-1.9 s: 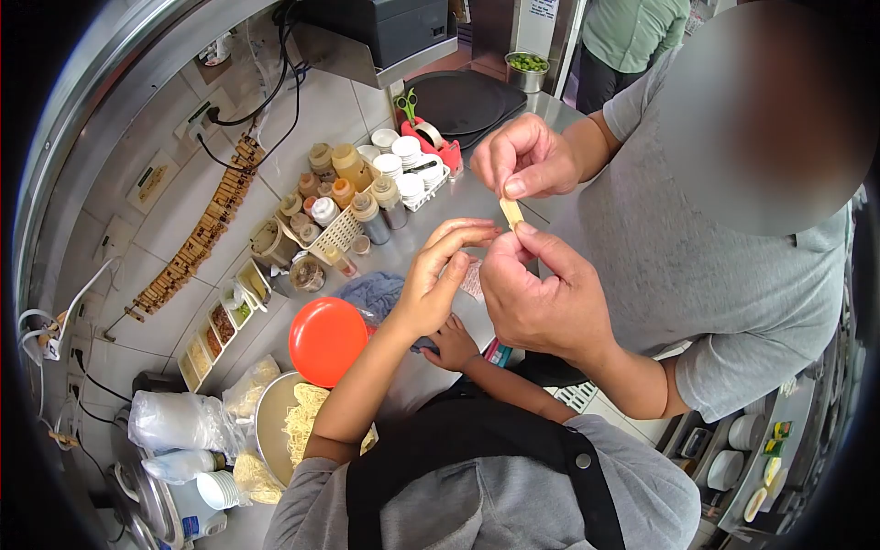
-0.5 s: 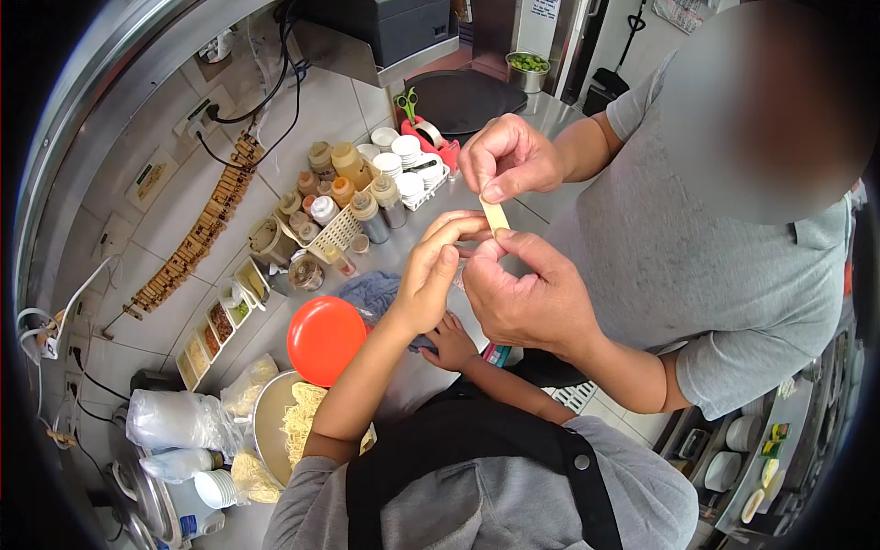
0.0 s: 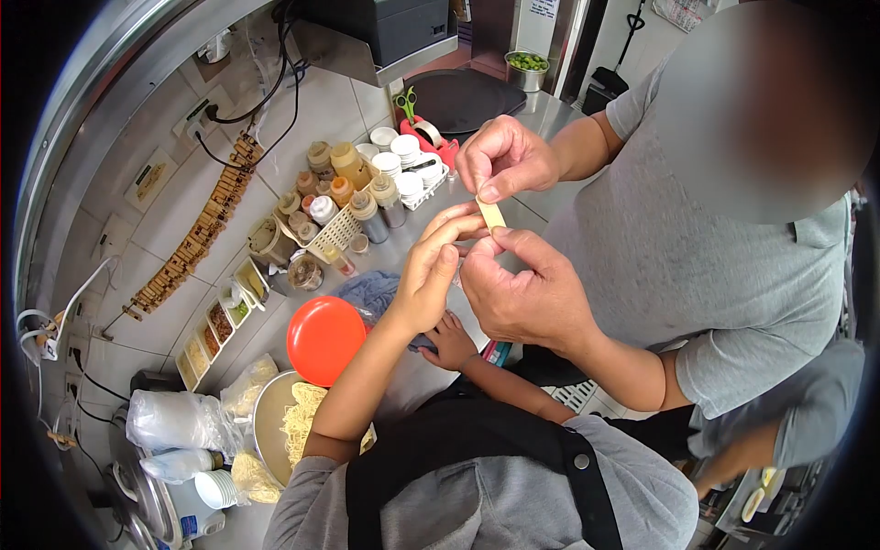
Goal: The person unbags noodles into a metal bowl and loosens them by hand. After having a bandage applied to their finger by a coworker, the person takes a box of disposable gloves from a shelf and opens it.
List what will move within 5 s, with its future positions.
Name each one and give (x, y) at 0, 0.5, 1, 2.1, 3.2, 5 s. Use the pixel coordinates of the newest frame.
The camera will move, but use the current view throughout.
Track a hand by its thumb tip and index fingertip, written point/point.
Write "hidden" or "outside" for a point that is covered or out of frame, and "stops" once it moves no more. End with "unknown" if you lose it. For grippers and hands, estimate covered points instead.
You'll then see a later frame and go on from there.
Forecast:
left hand: (451, 242)/(486, 219) (446, 240)/(485, 225) (450, 238)/(486, 222) (454, 235)/(489, 222) (433, 240)/(484, 220) (435, 231)/(486, 218)

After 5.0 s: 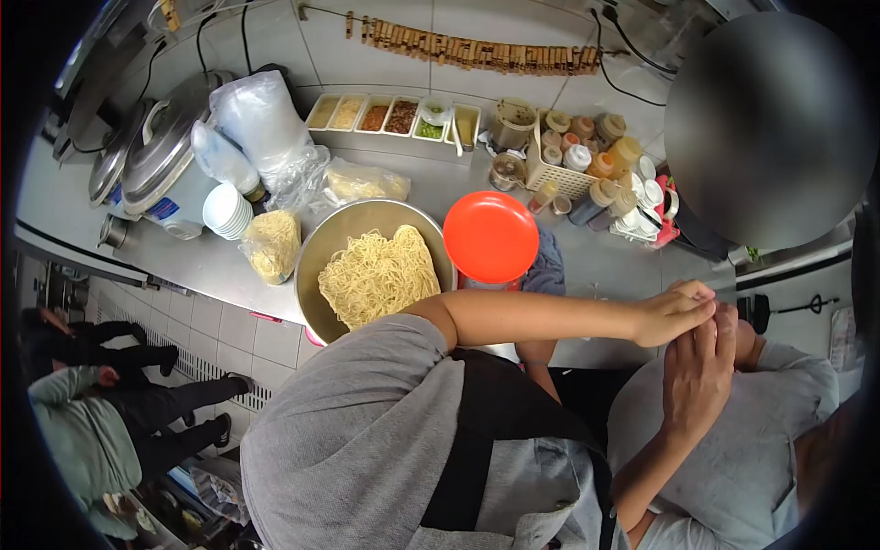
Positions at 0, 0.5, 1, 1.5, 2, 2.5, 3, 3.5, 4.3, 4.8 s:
left hand: (707, 305)/(710, 326) (707, 305)/(709, 328) (709, 305)/(711, 323) (709, 313)/(713, 323) (708, 330)/(710, 331) (705, 334)/(700, 334) (707, 335)/(697, 337) (706, 334)/(695, 338) (709, 333)/(704, 335) (709, 331)/(705, 331)
right hand: (692, 325)/(700, 299) (711, 330)/(704, 297) (710, 328)/(707, 294) (712, 318)/(705, 295) (703, 332)/(697, 303) (707, 336)/(704, 303) (709, 338)/(705, 307) (713, 324)/(702, 307) (709, 333)/(703, 314) (708, 331)/(701, 307)

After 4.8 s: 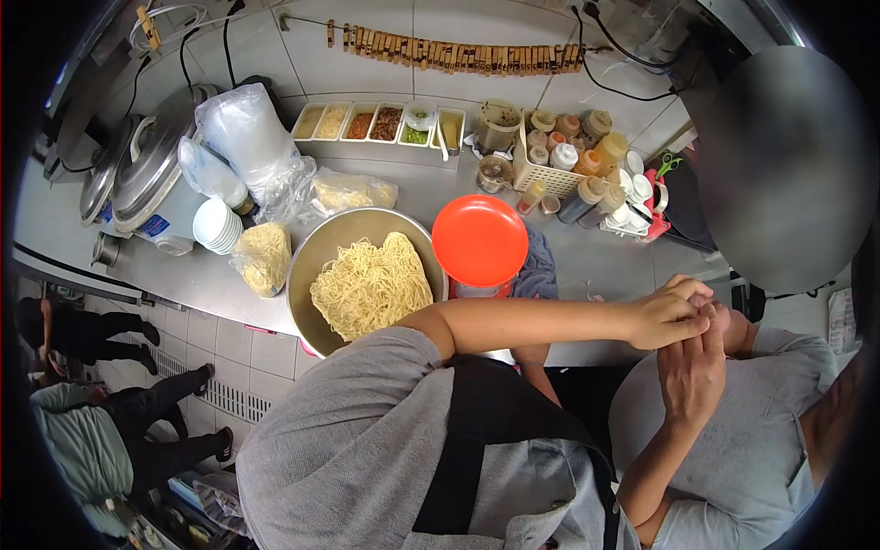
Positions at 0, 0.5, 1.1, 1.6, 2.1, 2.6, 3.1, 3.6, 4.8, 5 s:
left hand: (703, 325)/(699, 325) (703, 322)/(694, 327) (702, 325)/(701, 327) (703, 328)/(703, 328) (703, 328)/(712, 328) (702, 326)/(705, 328) (701, 328)/(698, 330) (701, 325)/(703, 326) (686, 323)/(678, 330) (686, 324)/(681, 327)
right hand: (702, 324)/(694, 301) (697, 323)/(690, 298) (704, 309)/(701, 293) (707, 326)/(706, 294) (671, 330)/(674, 304) (683, 327)/(687, 300) (683, 328)/(688, 302) (698, 307)/(693, 296) (683, 315)/(676, 310) (660, 325)/(660, 307)

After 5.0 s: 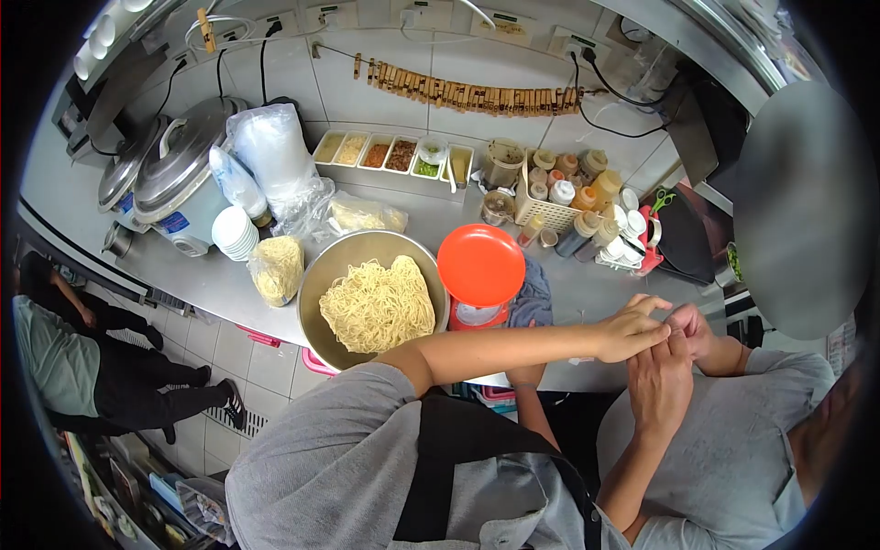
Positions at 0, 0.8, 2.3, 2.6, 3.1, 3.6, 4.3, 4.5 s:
white paper order slip: hidden hidden hidden hidden hidden hidden (782, 143) (672, 124)
white paper order slip: hidden hidden hidden hidden hidden hidden (795, 180) (690, 169)
left hand: (667, 331)/(665, 339) (655, 319)/(655, 326) (673, 357)/(700, 326) (664, 367)/(697, 335) (649, 390)/(673, 364) (659, 367)/(684, 354) (628, 355)/(675, 309) (640, 269)/(664, 184)
right hand: (644, 337)/(644, 321) (506, 339)/(537, 316) (792, 168)/(805, 217) (772, 174)/(781, 200) (762, 139)/(774, 155) (773, 127)/(779, 129) (809, 178)/(805, 155) (725, 154)/(717, 136)

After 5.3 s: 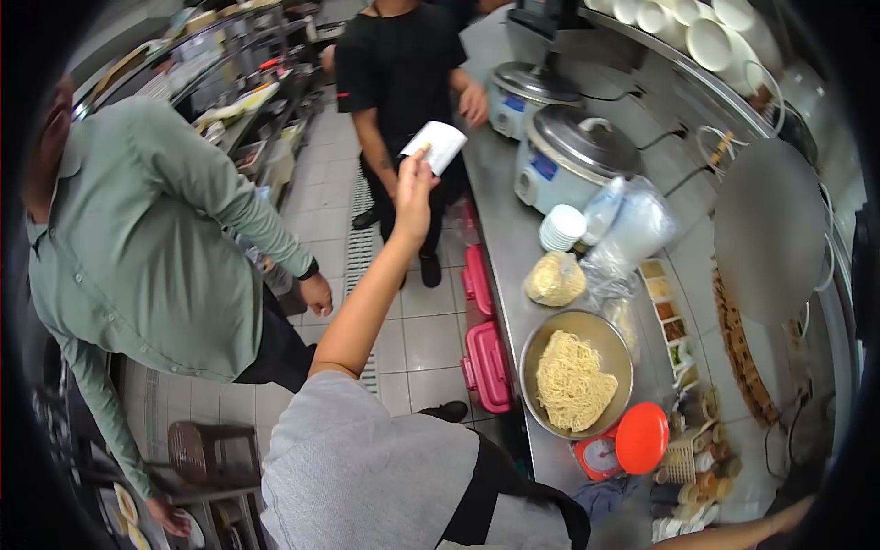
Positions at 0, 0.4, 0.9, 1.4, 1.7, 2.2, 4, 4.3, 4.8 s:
white paper order slip: (435, 146) (357, 150) (377, 171) (375, 200) (316, 199) (253, 143) hidden hidden hidden
left hand: (421, 158)/(431, 144) (346, 150)/(347, 149) (368, 186)/(355, 174) (366, 193)/(355, 165) (301, 188)/(288, 175) (220, 174)/(208, 168) (220, 142)/(211, 146) (241, 149)/(234, 150) (325, 150)/(332, 147)

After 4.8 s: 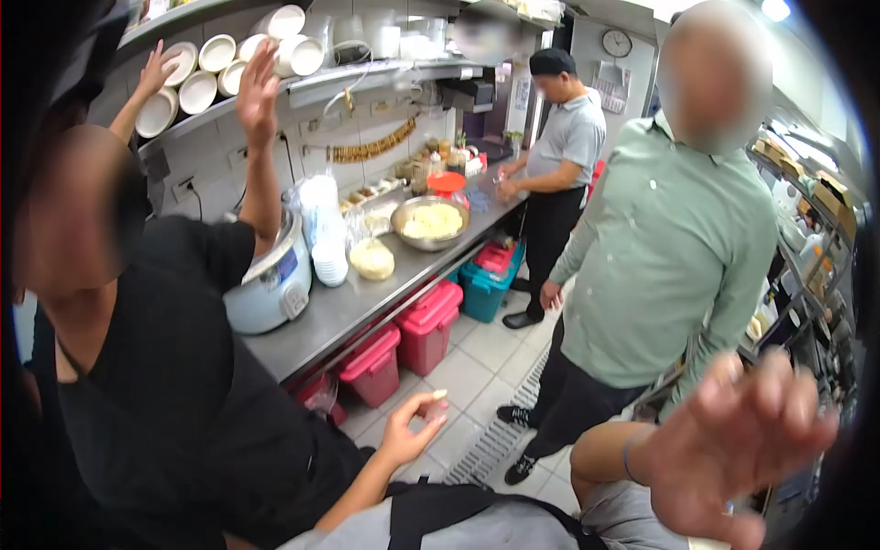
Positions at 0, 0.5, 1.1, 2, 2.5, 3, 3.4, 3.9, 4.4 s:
left hand: (444, 414)/(441, 389) (427, 294)/(420, 275) (460, 213)/(460, 203) (536, 97)/(529, 76) (535, 94)/(528, 76) (549, 105)/(531, 96) (549, 110)/(535, 108) (553, 127)/(538, 128) (556, 133)/(540, 135)
right hand: outside/(838, 345) (526, 56)/(539, 59) (632, 139)/(632, 138) (570, 170)/(581, 171) (564, 85)/(570, 79) (558, 20)/(558, 18) stops

